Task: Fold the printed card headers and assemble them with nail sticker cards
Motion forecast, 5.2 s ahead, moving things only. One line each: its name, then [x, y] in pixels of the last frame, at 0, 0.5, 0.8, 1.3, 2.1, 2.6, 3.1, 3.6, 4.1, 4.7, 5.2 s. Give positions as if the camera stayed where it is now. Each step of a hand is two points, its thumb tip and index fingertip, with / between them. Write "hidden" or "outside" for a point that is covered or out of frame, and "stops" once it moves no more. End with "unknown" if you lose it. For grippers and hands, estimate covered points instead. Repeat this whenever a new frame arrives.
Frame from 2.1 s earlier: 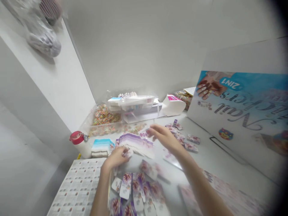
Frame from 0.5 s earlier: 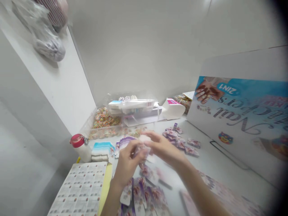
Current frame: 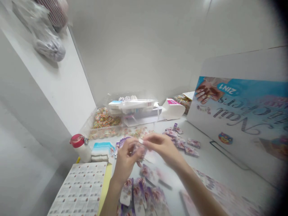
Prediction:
purple floral sticker box: [139, 151] [139, 151] [146, 149] [180, 140] hidden hidden hidden hidden hidden hidden hidden
nail sticker strip: hidden hidden hidden [196, 176] [194, 150] [146, 156] [145, 160] [148, 177] [137, 128] [137, 129] [145, 162]
left hand: [142, 149]/[138, 141] [140, 145]/[136, 142] [145, 147]/[138, 137] [124, 138]/[119, 131] [135, 143]/[133, 136] [148, 146]/[143, 140] [141, 148]/[142, 142] [132, 146]/[136, 140] [137, 143]/[136, 139] [138, 143]/[138, 138] [138, 149]/[137, 148]
right hand: [143, 143]/[143, 143] [146, 147]/[140, 148] [152, 143]/[146, 141] [178, 144]/[177, 141] [182, 130]/[177, 131] [161, 145]/[163, 125] [146, 145]/[144, 139] [153, 149]/[140, 149] [143, 144]/[138, 144] [143, 144]/[139, 140] [147, 143]/[139, 147]

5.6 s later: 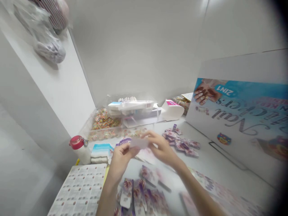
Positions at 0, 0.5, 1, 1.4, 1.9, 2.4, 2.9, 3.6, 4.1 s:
purple floral sticker box: hidden hidden hidden hidden [119, 159] [128, 143] [139, 152] [145, 155] [142, 154]
nail sticker strip: [140, 143] [129, 146] [127, 143] [132, 144] [144, 136] [141, 136] [143, 144] hidden hidden
small clear packet of nail charms: hidden hidden [145, 133] [136, 137] hidden hidden hidden hidden hidden
left hand: [138, 147]/[140, 146] [129, 148]/[132, 147] [131, 140]/[128, 134] [133, 142]/[135, 139] [122, 163]/[121, 154] [131, 145]/[126, 137] [147, 153]/[147, 147] [146, 153]/[146, 145] [144, 152]/[142, 145]

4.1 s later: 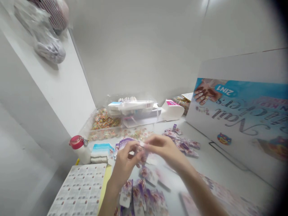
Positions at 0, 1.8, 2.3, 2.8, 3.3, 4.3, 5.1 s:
nail sticker strip: hidden [194, 159] [152, 156] [145, 160] [159, 176] [135, 133] [135, 144]
left hand: [143, 152]/[141, 145] [149, 155]/[146, 145] [145, 146]/[141, 139] [140, 149]/[144, 147] [138, 151]/[141, 144] [133, 142]/[131, 142] [135, 146]/[134, 145]
right hand: [144, 145]/[145, 147] [176, 134]/[175, 139] [161, 137]/[172, 113] [146, 145]/[143, 144] [149, 147]/[141, 146] [141, 148]/[138, 142] [144, 147]/[138, 145]

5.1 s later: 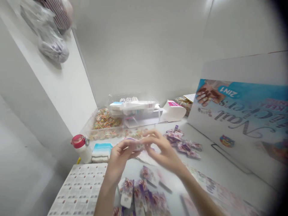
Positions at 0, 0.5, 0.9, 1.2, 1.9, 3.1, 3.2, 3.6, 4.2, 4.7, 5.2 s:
purple floral sticker box: [149, 176] [149, 176] [149, 176] [149, 176] [149, 176] [152, 175] [152, 174] [144, 154] [140, 153] [144, 152] [141, 152]
nail sticker strip: [137, 145] [141, 155] [143, 151] [133, 144] [135, 144] [161, 132] [162, 132] [149, 141] [142, 147] hidden hidden
left hand: [138, 146]/[136, 146] [134, 146]/[138, 147] [146, 154]/[143, 147] [136, 142]/[130, 133] [140, 144]/[138, 141] [152, 191]/[154, 173] [150, 185]/[153, 173] [150, 153]/[147, 149] [149, 155]/[148, 149] [147, 155]/[142, 144] [146, 153]/[143, 148]
right hand: [147, 147]/[140, 146] [148, 144]/[141, 149] [153, 142]/[143, 146] [150, 138]/[147, 138] [146, 137]/[144, 138] [166, 128]/[165, 123] [167, 128]/[165, 123] [153, 138]/[151, 134] [148, 149]/[146, 149] [148, 145]/[147, 135] [145, 146]/[144, 147]

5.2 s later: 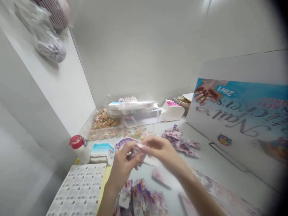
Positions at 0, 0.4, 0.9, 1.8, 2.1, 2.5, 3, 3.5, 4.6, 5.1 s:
purple floral sticker box: [138, 152] [138, 153] [162, 138] hidden hidden hidden hidden hidden hidden hidden
nail sticker strip: hidden hidden hidden [185, 165] [192, 150] [157, 157] [146, 162] [147, 178] [136, 136] [132, 158]
left hand: [144, 153]/[141, 148] [141, 151]/[136, 144] [150, 157]/[140, 136] [146, 160]/[139, 138] [157, 163]/[147, 142] [158, 153]/[160, 152] [143, 149]/[131, 134] [132, 147]/[137, 145] [137, 144]/[139, 144] [133, 152]/[134, 152]
right hand: [142, 146]/[142, 147] [142, 148]/[144, 155] [165, 135]/[161, 134] [169, 150]/[172, 150] [177, 133]/[177, 135] [173, 135]/[180, 118] [149, 152]/[149, 150] [150, 151]/[139, 151] [150, 137]/[141, 133] [148, 142]/[146, 141]

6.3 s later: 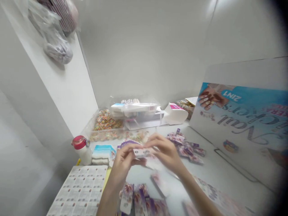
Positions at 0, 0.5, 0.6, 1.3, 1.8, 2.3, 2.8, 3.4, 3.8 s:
purple floral sticker box: [160, 183] [160, 183] [160, 183] [160, 183] [159, 179] [149, 156] [143, 159] [142, 192] [147, 197]
nail sticker strip: [142, 153] [139, 149] [137, 150] [158, 139] [158, 139] [151, 144] [150, 150] hidden hidden
small clear packet of nail charms: [147, 142] [151, 139] [154, 142] hidden hidden hidden hidden hidden hidden
left hand: [139, 149]/[142, 148] [142, 148]/[141, 146] [140, 147]/[133, 138] [151, 169]/[156, 152] [162, 178]/[163, 180] [150, 154]/[150, 158] [151, 157]/[152, 162] [152, 167]/[153, 161] [154, 176]/[154, 176]
right hand: [150, 147]/[144, 149] [157, 142]/[152, 145] [156, 142]/[154, 137] [164, 140]/[161, 139] [163, 140]/[161, 137] [158, 142]/[156, 140] [153, 151]/[153, 148] [154, 164]/[148, 163] [150, 168]/[147, 159]

